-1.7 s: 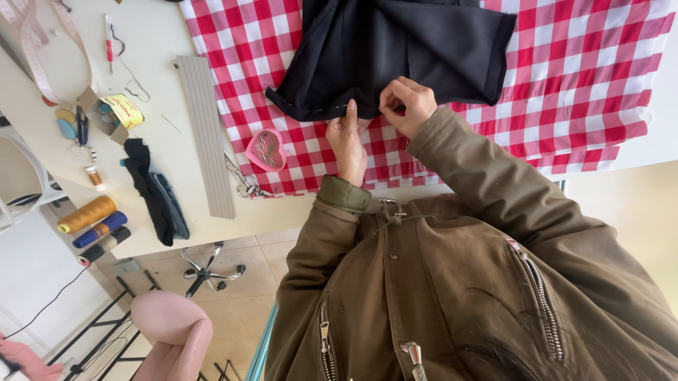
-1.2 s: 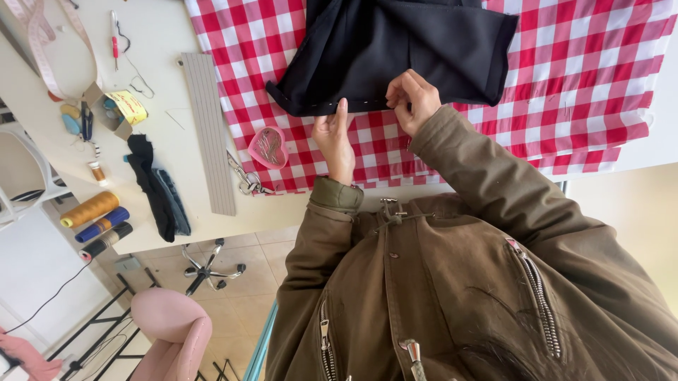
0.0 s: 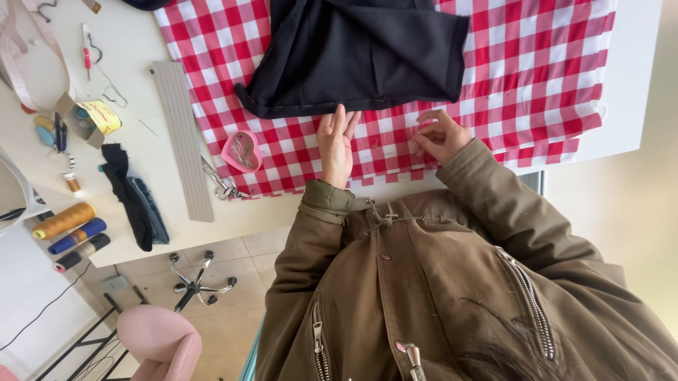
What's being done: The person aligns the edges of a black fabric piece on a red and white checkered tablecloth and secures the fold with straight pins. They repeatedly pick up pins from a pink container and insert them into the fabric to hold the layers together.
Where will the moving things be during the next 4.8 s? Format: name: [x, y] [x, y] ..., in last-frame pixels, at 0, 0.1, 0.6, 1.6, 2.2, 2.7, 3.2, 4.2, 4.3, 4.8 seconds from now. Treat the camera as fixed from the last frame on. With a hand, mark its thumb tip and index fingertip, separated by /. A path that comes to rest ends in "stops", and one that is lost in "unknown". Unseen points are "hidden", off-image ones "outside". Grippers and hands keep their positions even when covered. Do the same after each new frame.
black fabric piece: [355, 58] [354, 56] [332, 58] outside [319, 20] [345, 67] [350, 60] [353, 55] stops
left hand: [338, 108]/[345, 111] [348, 105]/[354, 112] [353, 105]/[358, 101] outside [274, 70]/[271, 77] [305, 109]/[307, 105] [309, 105]/[315, 100] [326, 103]/[318, 97] [325, 102]/[318, 98] [336, 124]/[343, 103]
right hand: [417, 137]/[420, 129] [421, 140]/[423, 134] [432, 99]/[422, 76] outside [469, 64]/[467, 65] [433, 143]/[446, 132] [339, 122]/[343, 106] [352, 99]/[358, 95] stops

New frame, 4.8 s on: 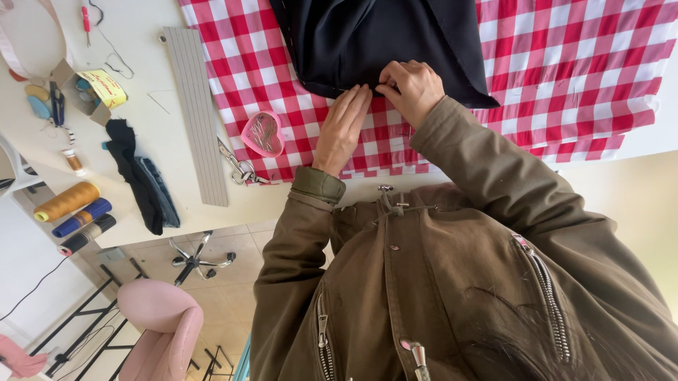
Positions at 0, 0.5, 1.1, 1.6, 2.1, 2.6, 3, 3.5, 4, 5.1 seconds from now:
straight pin: hidden hidden hidden hidden hidden hidden hidden hidden [431, 114] [390, 88]
left hand: [360, 115]/[369, 93] [370, 116]/[374, 91] [386, 119]/[382, 86] [386, 117]/[383, 86] [383, 120]/[382, 88] [382, 120]/[381, 89] [383, 117]/[382, 87] [383, 118]/[382, 88] [384, 118]/[384, 88] [335, 119]/[322, 98]
right hand: [380, 90]/[388, 82] [405, 89]/[407, 83] [419, 136]/[421, 128] [424, 144]/[427, 138] [415, 154]/[418, 144] [554, 104]/[558, 107] [423, 146]/[422, 139] [407, 139]/[406, 134] [434, 118]/[436, 113] [399, 88]/[397, 86]

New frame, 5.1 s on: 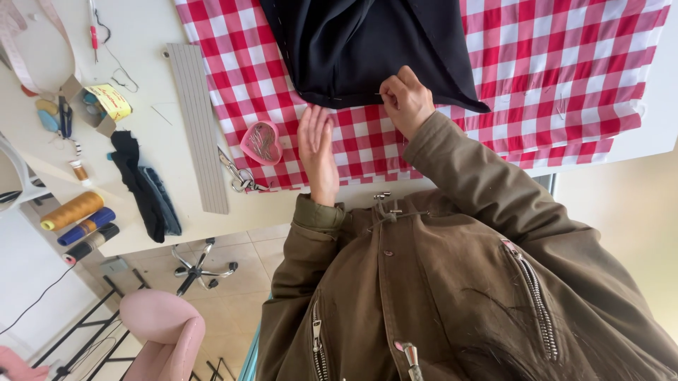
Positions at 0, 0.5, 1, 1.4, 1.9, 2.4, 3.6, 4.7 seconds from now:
left hand: [326, 125]/[313, 105] [357, 99]/[349, 86] [349, 99]/[343, 88] [359, 102]/[348, 89] [357, 99]/[351, 91] [347, 99]/[350, 98] [327, 105]/[345, 112] [336, 108]/[345, 112]
right hand: [387, 94]/[385, 92] [386, 99]/[384, 95] [387, 98]/[385, 94] [383, 96]/[382, 94] [383, 96]/[383, 96] [389, 99]/[389, 95] [353, 116]/[354, 112] [384, 146]/[384, 141]

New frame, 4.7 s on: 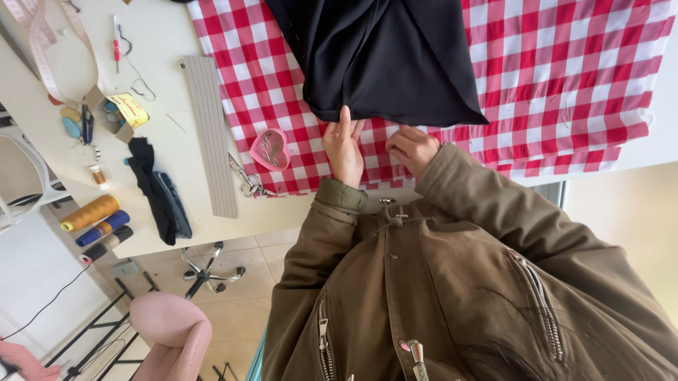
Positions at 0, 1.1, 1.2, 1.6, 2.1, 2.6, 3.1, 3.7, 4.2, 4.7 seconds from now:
left hand: [343, 111]/[352, 115] [343, 106]/[347, 101] [344, 106]/[347, 101] [347, 105]/[342, 98] [331, 124]/[322, 119] [369, 132]/[360, 105] [370, 133]/[361, 105] [367, 133]/[359, 108] [329, 132]/[317, 116] [356, 105]/[348, 103]
right hand: [390, 149]/[390, 143] [377, 107]/[384, 105] [378, 107]/[386, 105] [378, 115]/[368, 108] [377, 122]/[365, 105] [386, 118]/[377, 109] [385, 144]/[383, 136] [374, 102]/[373, 101] [381, 104]/[373, 99] [381, 107]/[374, 100]

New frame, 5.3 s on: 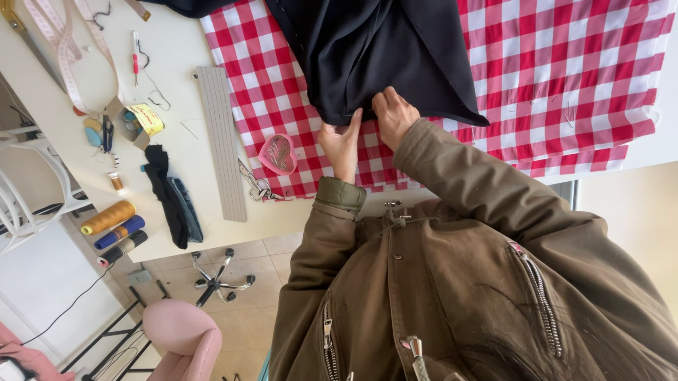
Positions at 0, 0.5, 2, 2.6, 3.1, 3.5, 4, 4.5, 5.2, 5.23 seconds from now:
left hand: [358, 110]/[350, 103] [356, 109]/[349, 103] [325, 128]/[318, 123] [392, 146]/[378, 111] [396, 146]/[378, 109] [402, 149]/[387, 111] [402, 147]/[383, 111] [390, 112]/[390, 101] [390, 129]/[397, 112] [391, 133]/[399, 113]
right hand: [383, 112]/[376, 105] [379, 110]/[378, 108] [422, 112]/[422, 98] [457, 105]/[459, 94] [404, 113]/[406, 106] [402, 108]/[408, 105] [410, 111]/[416, 107] [411, 113]/[415, 108] [410, 110]/[419, 107] [411, 110]/[420, 107]

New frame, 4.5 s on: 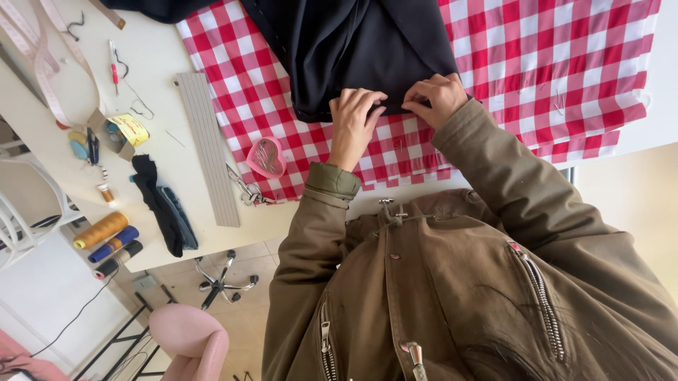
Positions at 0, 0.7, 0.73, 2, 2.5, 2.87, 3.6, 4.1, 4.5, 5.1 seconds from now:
straight pin: hidden hidden hidden hidden [399, 101] [395, 105] [390, 109] stops
left hand: [383, 107]/[383, 96] [385, 124]/[391, 106] [387, 128]/[394, 107] [370, 135]/[387, 98] [344, 132]/[335, 108] [344, 127]/[343, 121] [355, 112]/[364, 105] [361, 112]/[369, 124] [358, 109]/[364, 131] [365, 110]/[374, 114]
right hand: [406, 106]/[409, 101] [405, 103]/[414, 99] [405, 103]/[415, 99] [420, 131]/[414, 126] [405, 96]/[406, 96] [404, 101]/[404, 100] [397, 107]/[397, 104] stops

